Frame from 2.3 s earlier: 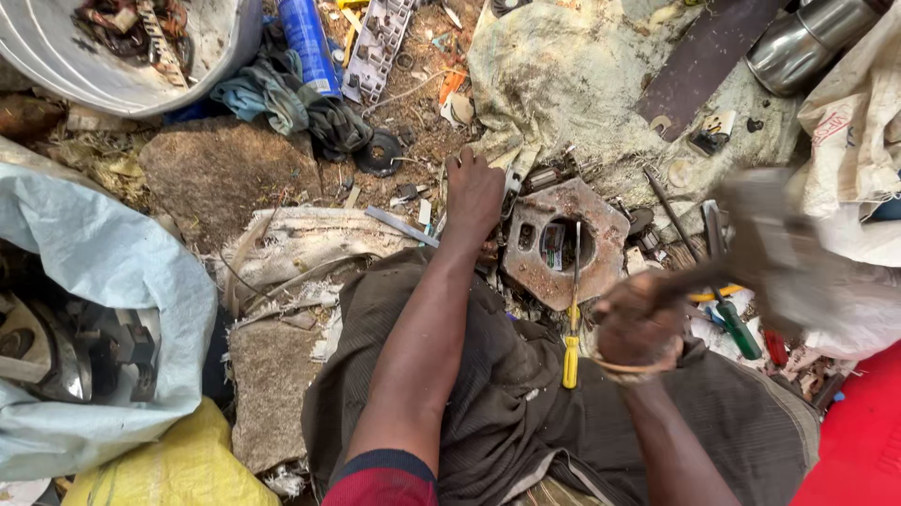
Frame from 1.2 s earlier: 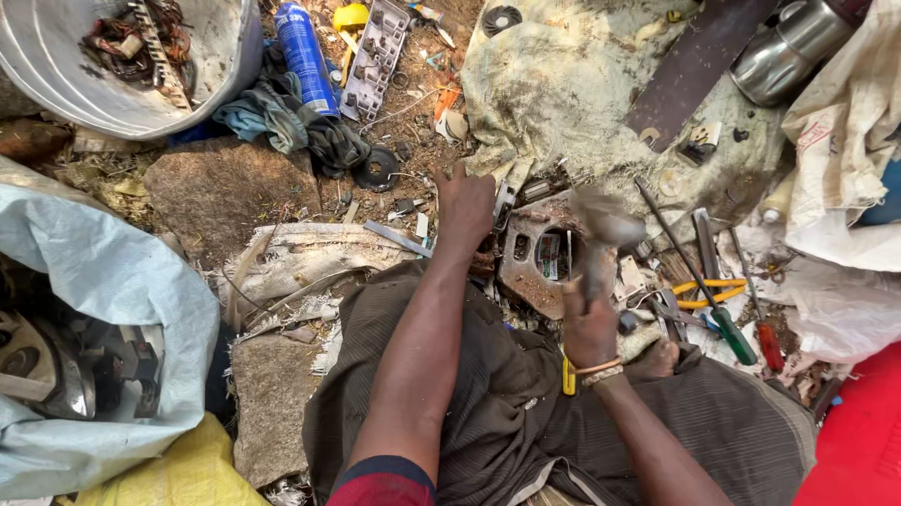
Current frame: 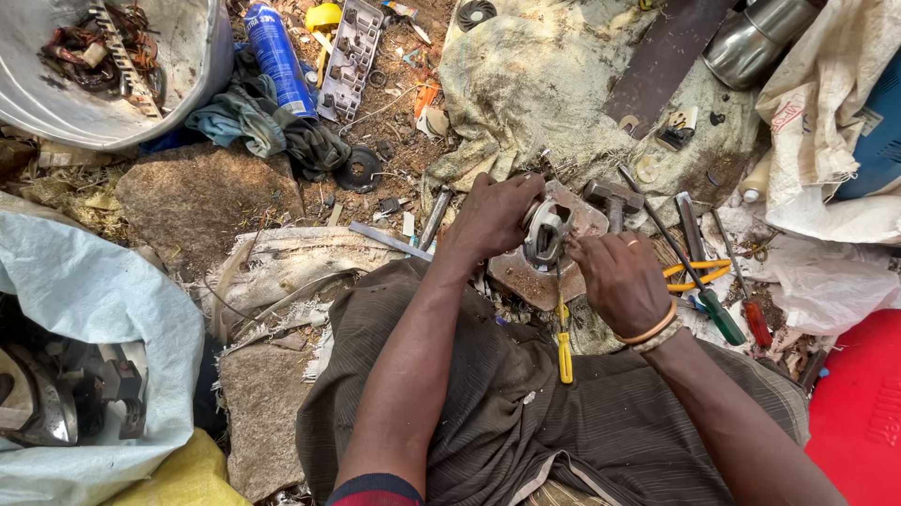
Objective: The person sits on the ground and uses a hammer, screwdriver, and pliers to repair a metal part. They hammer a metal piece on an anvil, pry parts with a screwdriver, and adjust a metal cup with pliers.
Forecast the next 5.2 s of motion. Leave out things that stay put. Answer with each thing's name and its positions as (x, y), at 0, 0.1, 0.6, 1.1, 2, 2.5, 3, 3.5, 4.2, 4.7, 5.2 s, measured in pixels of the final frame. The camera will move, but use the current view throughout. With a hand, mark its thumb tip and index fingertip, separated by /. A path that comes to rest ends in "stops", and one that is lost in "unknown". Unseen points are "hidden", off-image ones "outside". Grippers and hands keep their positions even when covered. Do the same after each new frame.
steel hammer: (615, 214) (615, 214) (615, 214) (605, 220) (598, 249) (512, 247) (504, 249) (530, 255) (577, 242) stops
round silver motor bracket: (545, 233) (540, 232) (520, 203) (499, 193) (480, 200) (464, 192) (463, 190) (463, 196) (429, 191) (424, 251) (456, 303)
rusty motor rotor with shaft: (552, 247) (549, 241) (537, 206) (518, 191) hidden hidden hidden hidden (428, 174) (417, 233) (452, 281)
yellow-handled pliers: (701, 273) (701, 273) (701, 273) (701, 273) (701, 273) (701, 273) (701, 273) (701, 273) (701, 273) (701, 273) (636, 313)
left hand: (533, 221)/(537, 201) (519, 208)/(531, 191) (503, 195)/(513, 165) (468, 183)/(479, 166) (450, 191)/(456, 183) (437, 195)/(439, 179) (437, 198)/(435, 183) (437, 203)/(433, 188) (453, 221)/(437, 182) (430, 276)/(416, 245) (428, 309)/(468, 301)
right hand: (573, 254)/(586, 245) (573, 256)/(584, 243) (599, 253)/(607, 234) (604, 260)/(609, 244) (576, 269)/(576, 259) (485, 262)/(483, 266) (477, 259)/(480, 278) (497, 276)/(496, 286) (691, 299)/(697, 293) (630, 308)/(627, 282) (635, 325)/(653, 294)

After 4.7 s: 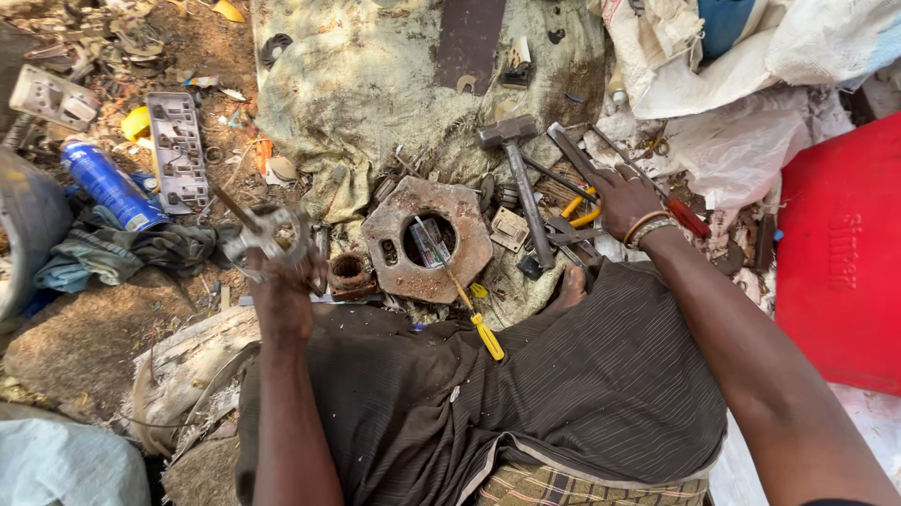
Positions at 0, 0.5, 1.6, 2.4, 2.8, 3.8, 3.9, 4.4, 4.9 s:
round silver motor bracket: (270, 239) (311, 283) (350, 299) (328, 337) (333, 333) (329, 354) (332, 360) (260, 294) (264, 296)
rusty motor rotor with shaft: (246, 219) (288, 256) (352, 274) (336, 312) (344, 310) (337, 330) (351, 351) (238, 273) (236, 274)
yellow-handled pliers: (581, 209) (602, 204) (655, 313) (426, 383) (428, 367) (420, 391) (434, 410) (493, 416) outside
left hand: (272, 263)/(275, 239) (259, 305)/(339, 274) (317, 312)/(316, 282) (288, 322)/(334, 333) (297, 319)/(335, 330) (285, 327)/(323, 348) (291, 334)/(327, 346) (209, 300)/(251, 291) (222, 313)/(269, 308)
right hand: (597, 205)/(581, 176) (608, 222)/(617, 174) (630, 372)/(609, 294) (424, 434)/(414, 405) (430, 406)/(421, 377) (419, 418)/(406, 410) (427, 421)/(415, 429) (483, 455)/(472, 429) outside

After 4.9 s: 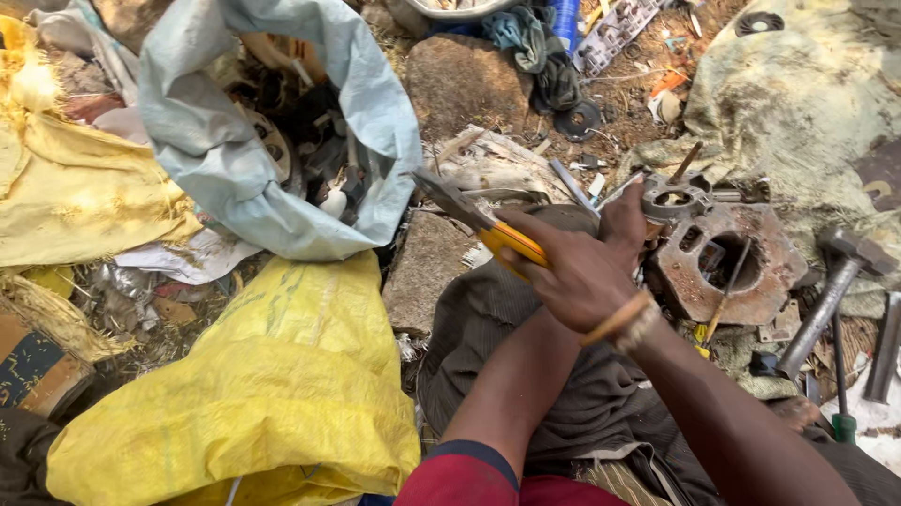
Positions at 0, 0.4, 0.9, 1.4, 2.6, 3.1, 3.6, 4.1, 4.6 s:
round silver motor bracket: (673, 200) (662, 182) (768, 369) outside outside (871, 495) (856, 491) (863, 486) (841, 460)
rusty motor rotor with shaft: (683, 169) (689, 160) (696, 306) (610, 318) (294, 129) (262, 150) stops
yellow-handled pliers: (493, 229) (869, 325) (900, 416) stops
left hand: (635, 181)/(650, 209) (635, 166)/(641, 193) (748, 338)/(720, 334) (752, 374)/(689, 390) (476, 315)/(381, 298) (734, 490)/(732, 458) outside/(875, 497) outside/(868, 495) (878, 483)/(848, 468)
right hand: (516, 257)/(512, 213) (846, 334)/(855, 307) (757, 439)/(830, 382) outside outside outside/(870, 469) outside/(835, 455) outside/(841, 456) (837, 493)/(818, 441)

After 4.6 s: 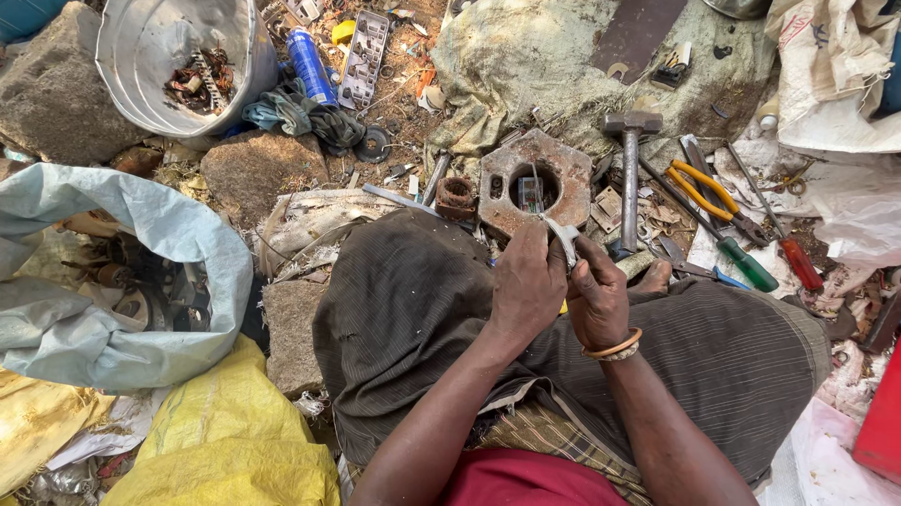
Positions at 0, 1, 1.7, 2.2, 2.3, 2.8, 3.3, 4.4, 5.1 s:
round silver motor bracket: (562, 240) (558, 234) (551, 231) (548, 227) (548, 225) (543, 223) (536, 226) (493, 221) (453, 240)
left hand: (561, 238)/(551, 241) (556, 227)/(563, 221) (550, 228)/(545, 218) (545, 219)/(548, 212) (546, 217)/(550, 210) (544, 214)/(551, 209) (533, 214)/(541, 210) (315, 209)/(304, 196) (339, 138)/(341, 132)
right hand: (584, 268)/(572, 239) (570, 264)/(574, 222) (563, 257)/(567, 219) (560, 252)/(565, 216) (558, 252)/(565, 214) (553, 251)/(559, 213) (545, 252)/(551, 214) (533, 216)/(497, 204) (448, 225)/(465, 232)

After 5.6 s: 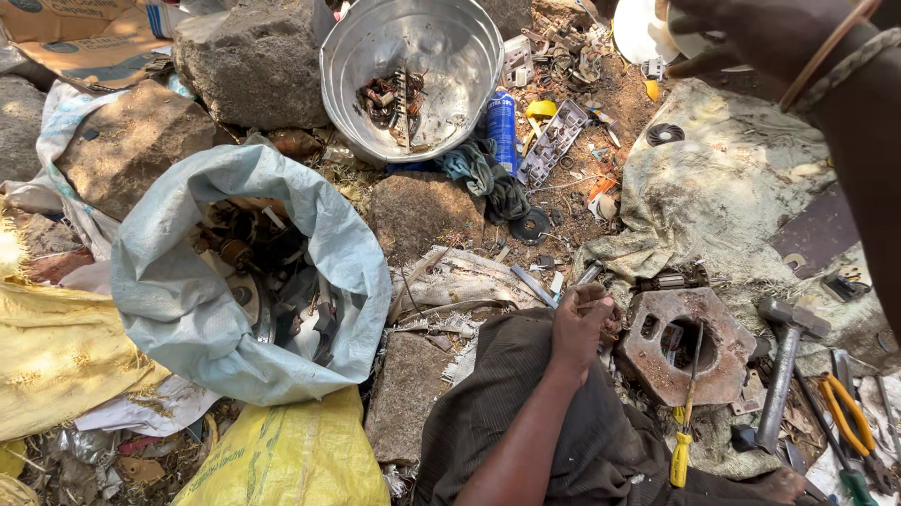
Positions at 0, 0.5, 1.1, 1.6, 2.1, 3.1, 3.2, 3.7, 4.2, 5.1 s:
yellow-handled screwdriver: (683, 439) (683, 439) (683, 439) (683, 439) (683, 439) (683, 439) (683, 439) (683, 439) (683, 439) (624, 401)
rusty motor stator with copper coils: (608, 320) (608, 320) (608, 320) (608, 320) (608, 320) (608, 320) (608, 320) (608, 320) (608, 320) (555, 324)
dark round disc: hidden hidden hidden outside outside (545, 428) (559, 440) (625, 497) hidden hidden
left hand: (610, 300)/(603, 291) (634, 363)/(630, 351) outside outside outside (580, 423)/(574, 419) (575, 423)/(568, 419) outside/(652, 497) (486, 345)/(480, 330) (602, 342)/(584, 339)
right hand: (673, 10)/outside outside outside outside outside outside outside outside outside (657, 406)/(670, 401)

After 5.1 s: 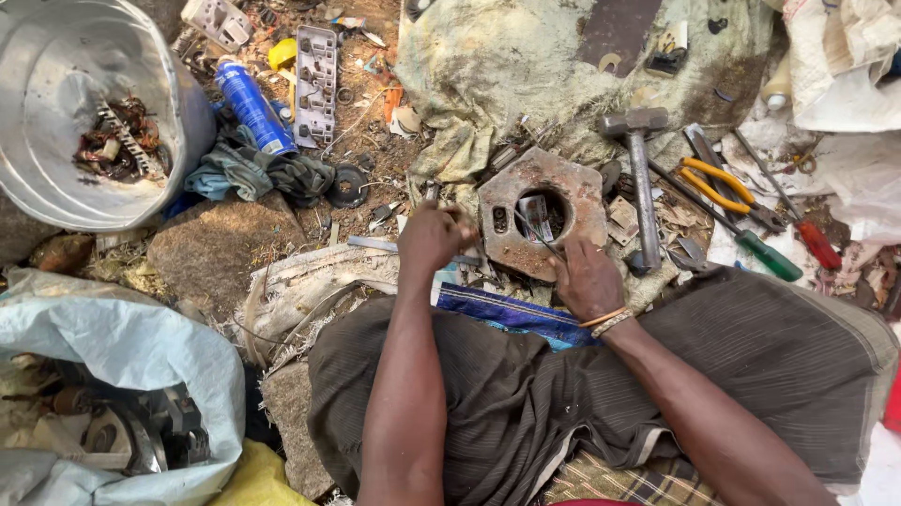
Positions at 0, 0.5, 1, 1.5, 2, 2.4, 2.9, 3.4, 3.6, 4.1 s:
yellow-handled screwdriver: (559, 257) (552, 317) stops
rusty motor stator with copper coils: (458, 225) (419, 197) (423, 210) (433, 213) (407, 187) (431, 204) (475, 233) (494, 252) (501, 260) (506, 276)
blue-handled snips: (730, 283) (730, 283) (730, 283) (730, 283) (664, 262) (640, 264) (600, 267) (583, 279) (579, 277) (579, 272)
left hand: (465, 226)/(451, 233) (426, 183)/(431, 184) (455, 216)/(438, 216) (472, 225)/(461, 219) (395, 182)/(414, 164) (410, 192)/(432, 181) (432, 233)/(466, 225) (419, 273)/(464, 258) (426, 281)/(461, 276) (437, 278)/(474, 291)
right hand: (547, 258)/(559, 244) (634, 215)/(635, 205) (754, 473)/(731, 436) (787, 343)/(785, 321) (666, 269)/(679, 246) (681, 255)/(690, 248) (593, 279)/(599, 286) (532, 311)/(490, 282) (527, 316)/(483, 290) (535, 327)/(489, 295)

